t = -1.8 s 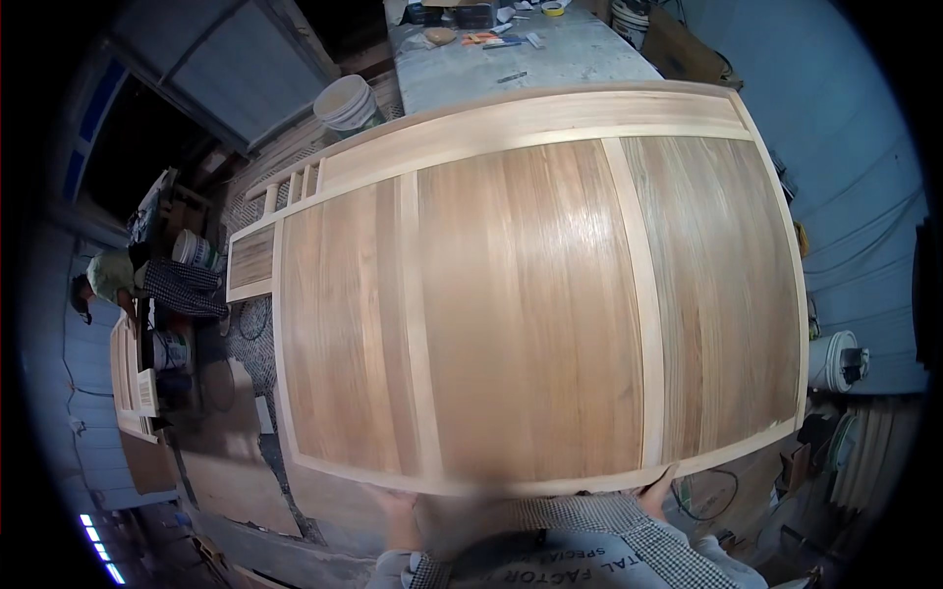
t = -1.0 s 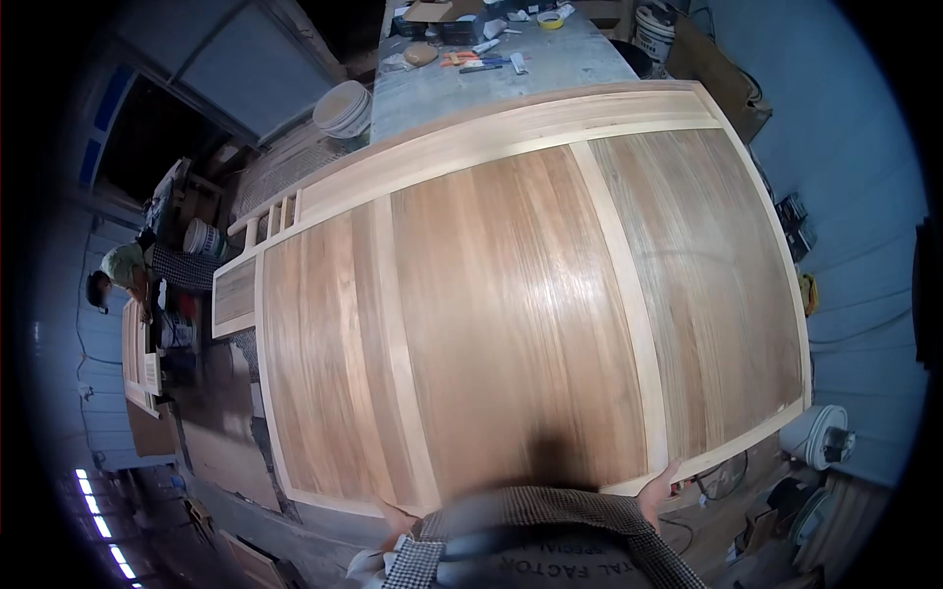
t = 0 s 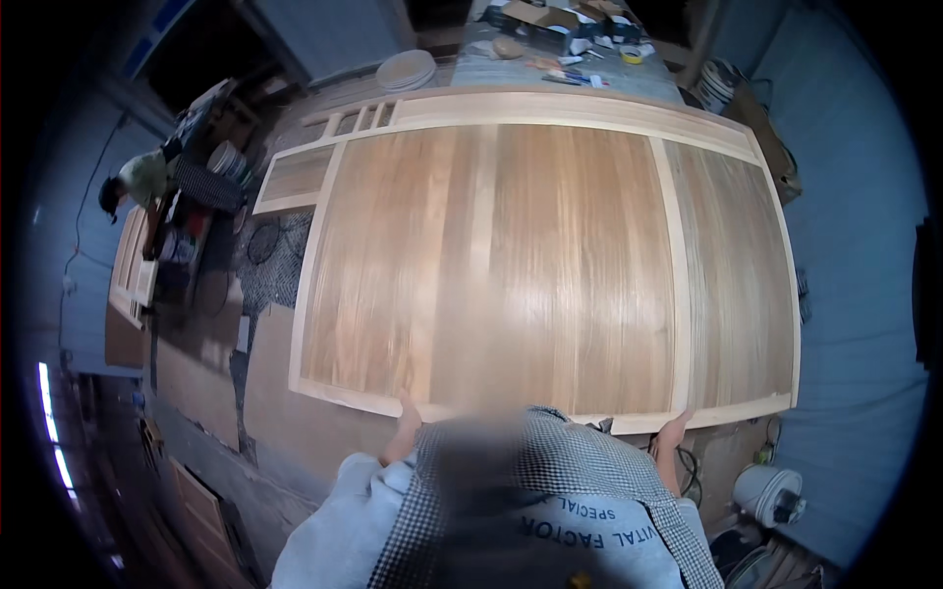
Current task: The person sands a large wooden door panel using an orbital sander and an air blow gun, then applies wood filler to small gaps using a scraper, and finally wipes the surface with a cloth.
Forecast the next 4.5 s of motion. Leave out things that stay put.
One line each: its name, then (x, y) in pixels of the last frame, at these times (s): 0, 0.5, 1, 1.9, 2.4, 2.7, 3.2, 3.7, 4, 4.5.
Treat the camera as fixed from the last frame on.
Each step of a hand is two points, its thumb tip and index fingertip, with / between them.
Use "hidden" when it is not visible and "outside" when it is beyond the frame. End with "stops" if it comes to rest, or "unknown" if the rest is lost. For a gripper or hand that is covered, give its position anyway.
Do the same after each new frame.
large wooden door panel: (538, 258) (598, 243) stops
red and yellow orbital sander: hidden (644, 507) (644, 507) (644, 507) (644, 507) (712, 465) (823, 355) (806, 290) (785, 229) (687, 271)
black sander air hose: (690, 474) (690, 474) (690, 474) (690, 474) (726, 502) (781, 496) (911, 361) (901, 368) (864, 312) (774, 235)
left hand: (417, 427)/(411, 410) (435, 377)/(442, 368) (717, 395)/(736, 364) (754, 396)/(787, 378) (746, 391)/(766, 381) (741, 407)/(761, 389) (802, 379)/(795, 376) (829, 283)/(832, 294) (817, 229)/(817, 233) (729, 238)/(714, 230)
right hand: (692, 407)/(673, 412) (554, 494)/(550, 501) (578, 506)/(572, 508) (632, 439)/(629, 443) (688, 510)/(683, 513) (718, 528)/(715, 531) (864, 458)/(860, 448) unknown

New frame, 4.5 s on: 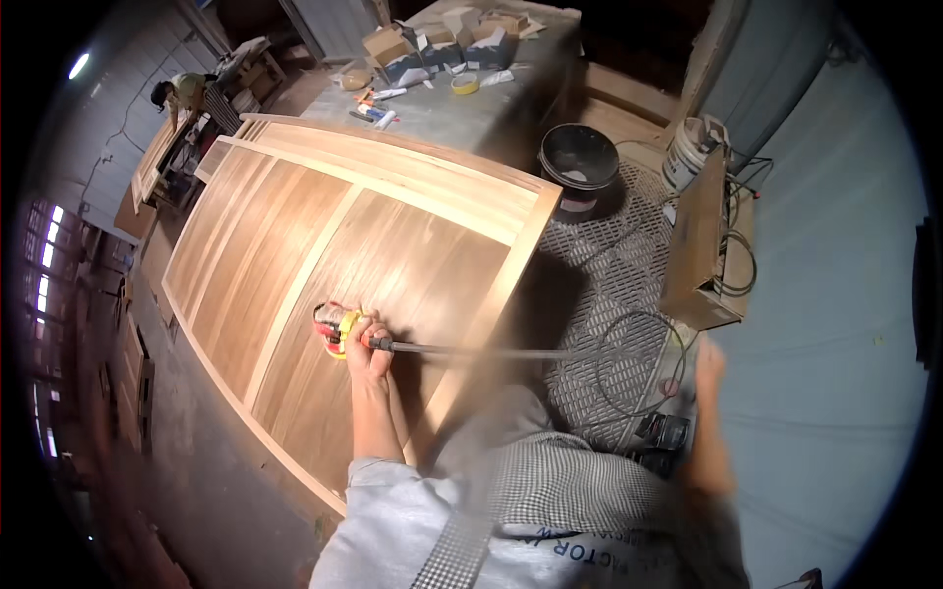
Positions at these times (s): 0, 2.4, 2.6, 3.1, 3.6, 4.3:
red and yellow orbital sander: (337, 328) (358, 310) stops
black sander air hose: (508, 353) (480, 290) stops
green air blow gun: hidden (450, 197) (541, 200) (546, 399) (454, 465) (405, 451)
left hand: (364, 317)/(357, 302) (332, 429)/(318, 430) (361, 501)/(350, 510) (380, 513)/(377, 510) (402, 517)/(398, 511) (201, 568)/(210, 570)
right hand: (702, 336)/(697, 350) (438, 197)/(460, 220) (520, 186)/(554, 211) (547, 405)/(582, 407) (442, 472)/(476, 463) (345, 464)/(372, 481)

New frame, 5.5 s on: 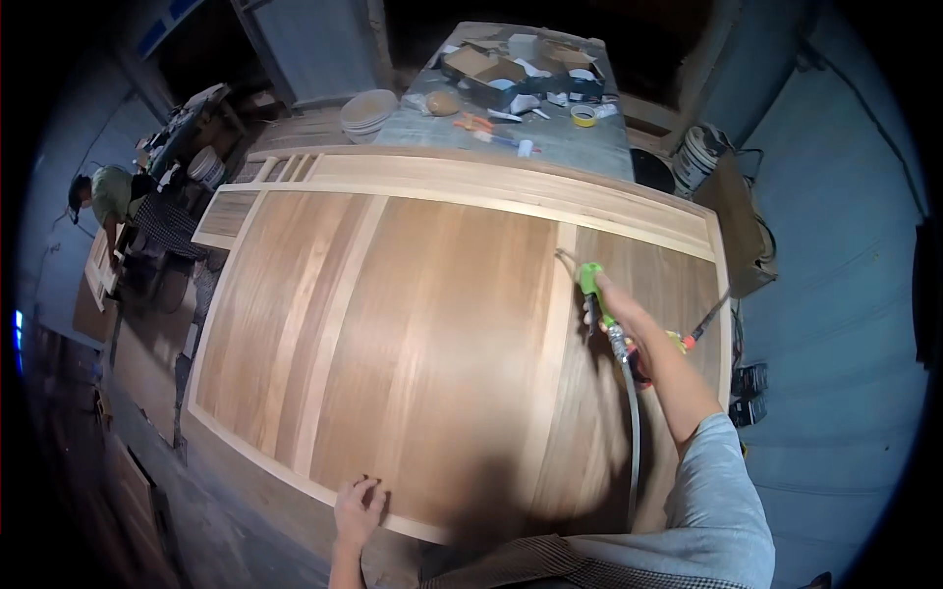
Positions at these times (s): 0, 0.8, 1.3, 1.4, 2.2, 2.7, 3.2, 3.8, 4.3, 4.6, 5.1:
green air blow gun: (591, 281) (358, 203) (283, 228) (275, 247) (418, 527) (275, 422) (250, 268) (242, 211) (260, 265) (211, 351) (219, 224)
left hand: (383, 494)/(374, 482) (260, 378)/(242, 360) (265, 381)/(250, 361) (266, 379)/(251, 359) (228, 401)/(226, 390) (233, 411)/(240, 402) (188, 419)/(194, 423) (188, 368)/(193, 374) (207, 272)/(213, 274) (239, 243)/(249, 249) (227, 248)/(232, 255)
right hand: (602, 269)/(588, 296) (354, 187)/(361, 213) (280, 220)/(291, 244) (271, 240)/(286, 265) (402, 516)/(438, 537) (270, 416)/(288, 444) (247, 258)/(250, 285) (237, 204)/(247, 228) (256, 258)/(255, 291) (208, 342)/(212, 362) (210, 221)/(220, 245)

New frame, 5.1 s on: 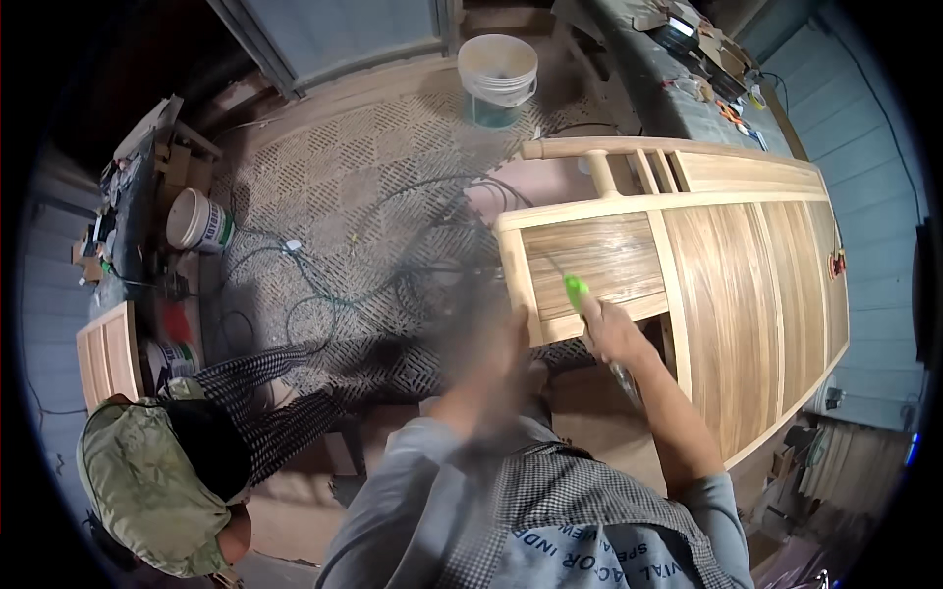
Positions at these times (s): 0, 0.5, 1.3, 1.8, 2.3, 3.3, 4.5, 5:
green air blow gun: (576, 292) (720, 424) (716, 514) (753, 453) (776, 454) (833, 404) hidden hidden
left hand: (526, 318)/(527, 322) (508, 307)/(512, 315) (633, 368)/(619, 375) (645, 380)/(619, 381) (662, 382)/(650, 373) (778, 377)/(782, 357) (818, 314)/(813, 308) (819, 324)/(817, 315)
right hand: (584, 297)/(588, 320) (725, 423)/(707, 458) (714, 520)/(693, 529) (756, 461)/(740, 468) (783, 461)/(770, 469) (838, 410)/(833, 414) (917, 287)/(913, 289) unknown

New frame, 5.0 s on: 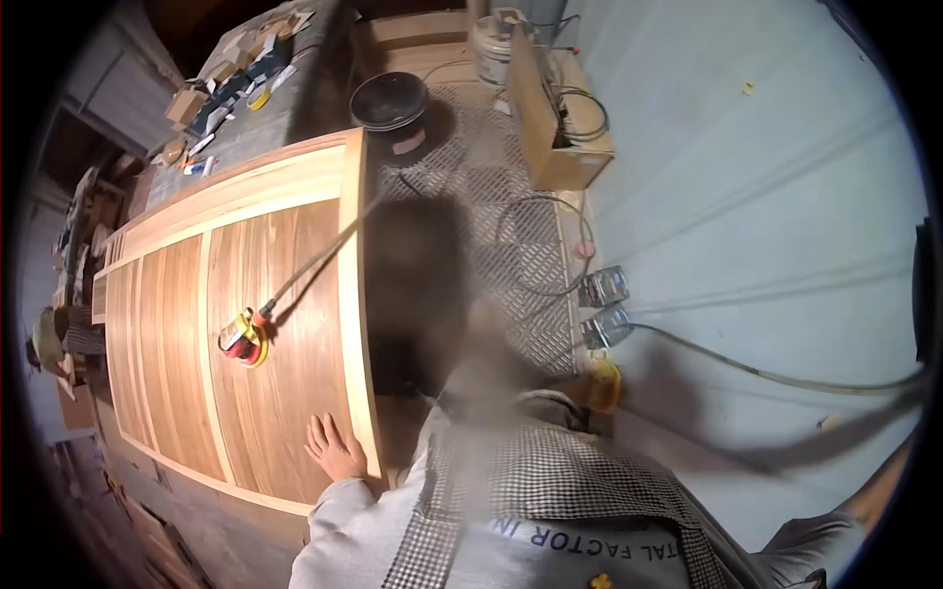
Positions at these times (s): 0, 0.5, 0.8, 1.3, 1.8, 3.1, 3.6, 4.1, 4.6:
black sander air hose: (324, 253) (324, 253) (326, 269) (301, 265) stops
white-handled flat scraper: hidden hidden hidden hidden (190, 172) (190, 172) (190, 172) (202, 180) (233, 148)
narrow chisel with pale handle: hidden hidden hidden hidden hidden hidden (230, 163) (260, 177) (288, 170)
left hand: (349, 438)/(327, 418) (312, 306)/(316, 317) (333, 289)/(330, 297) (357, 295)/(348, 323) (388, 290)/(377, 319) (229, 176)/(217, 189) (228, 160)/(234, 159) (259, 175)/(267, 172) (289, 164)/(299, 157)

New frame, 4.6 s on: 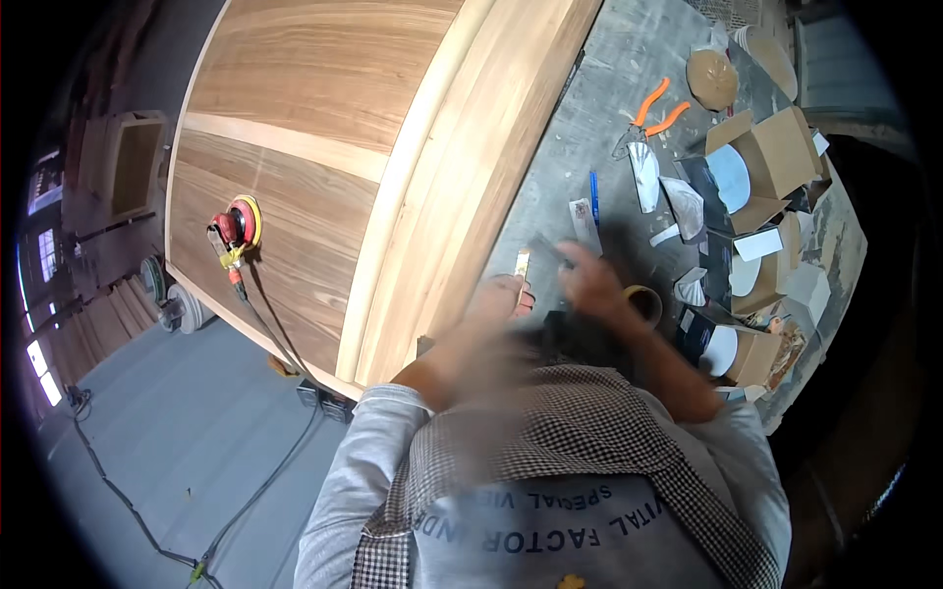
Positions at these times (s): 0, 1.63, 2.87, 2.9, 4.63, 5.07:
plastic bag of brown wood filler: (712, 78) (712, 78) (712, 78) (712, 78) (513, 303) (443, 373)
white-handled flat scraper: (551, 252) (539, 261) (596, 267) (595, 264) (584, 245) (584, 245)
narrow chisel with pale handle: (522, 268) (561, 255) (584, 236) (585, 235) hidden (596, 305)
left hand: (522, 277)/(530, 290) (563, 280)/(561, 274) (579, 253)/(579, 244) (580, 250)/(580, 242) (514, 313)/(504, 264) (446, 384)/(438, 368)
right hand: (566, 264)/(565, 245) (554, 264)/(552, 243) (595, 248)/(596, 231) (595, 246)/(596, 230) (548, 241)/(504, 245) (430, 321)/(417, 324)

